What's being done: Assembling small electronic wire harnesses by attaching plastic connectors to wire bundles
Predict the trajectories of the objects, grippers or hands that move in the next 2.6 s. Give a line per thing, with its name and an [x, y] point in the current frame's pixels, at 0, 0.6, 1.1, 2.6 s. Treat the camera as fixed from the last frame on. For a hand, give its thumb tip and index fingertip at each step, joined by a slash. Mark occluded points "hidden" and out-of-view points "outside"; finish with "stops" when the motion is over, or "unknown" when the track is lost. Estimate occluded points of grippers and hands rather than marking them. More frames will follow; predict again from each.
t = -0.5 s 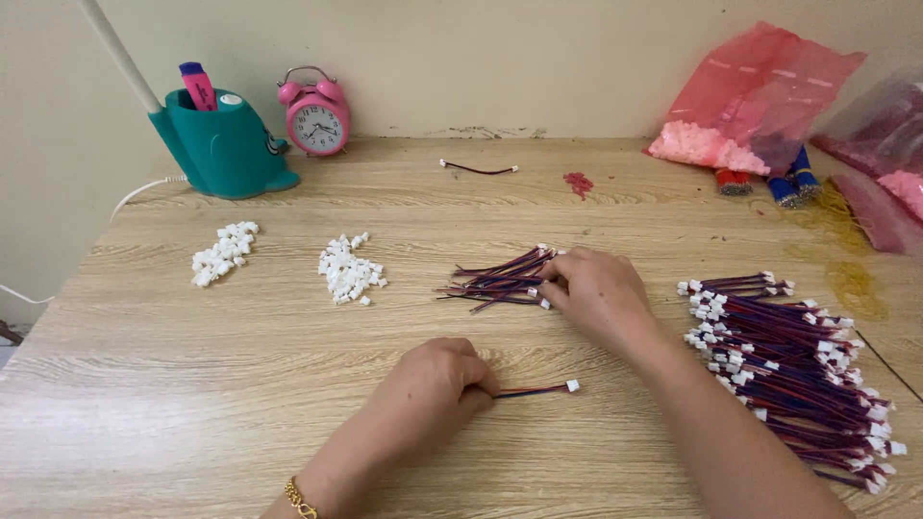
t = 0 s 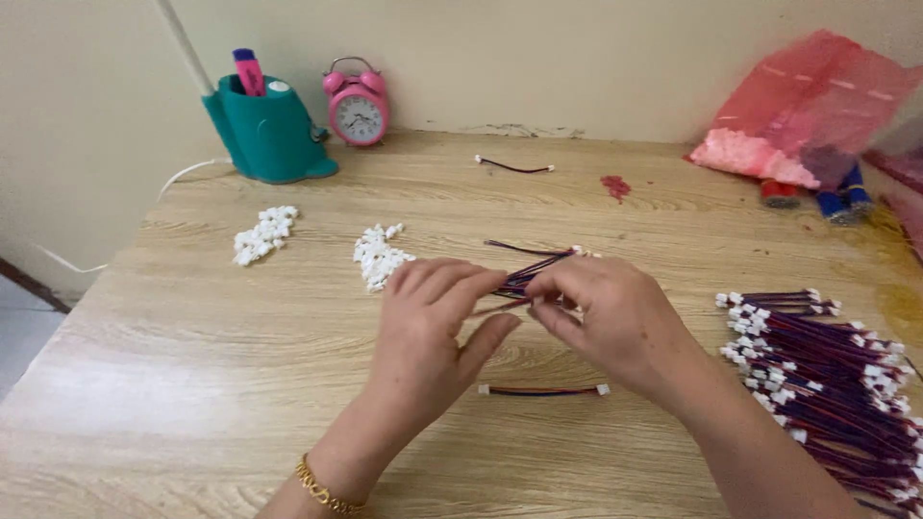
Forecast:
left hand: [511, 318]/[508, 280] [501, 329]/[509, 326] [457, 308]/[464, 313] [495, 308]/[498, 312]
right hand: [535, 303]/[533, 298] [519, 323]/[511, 311] [579, 273]/[577, 287] [516, 312]/[512, 318]

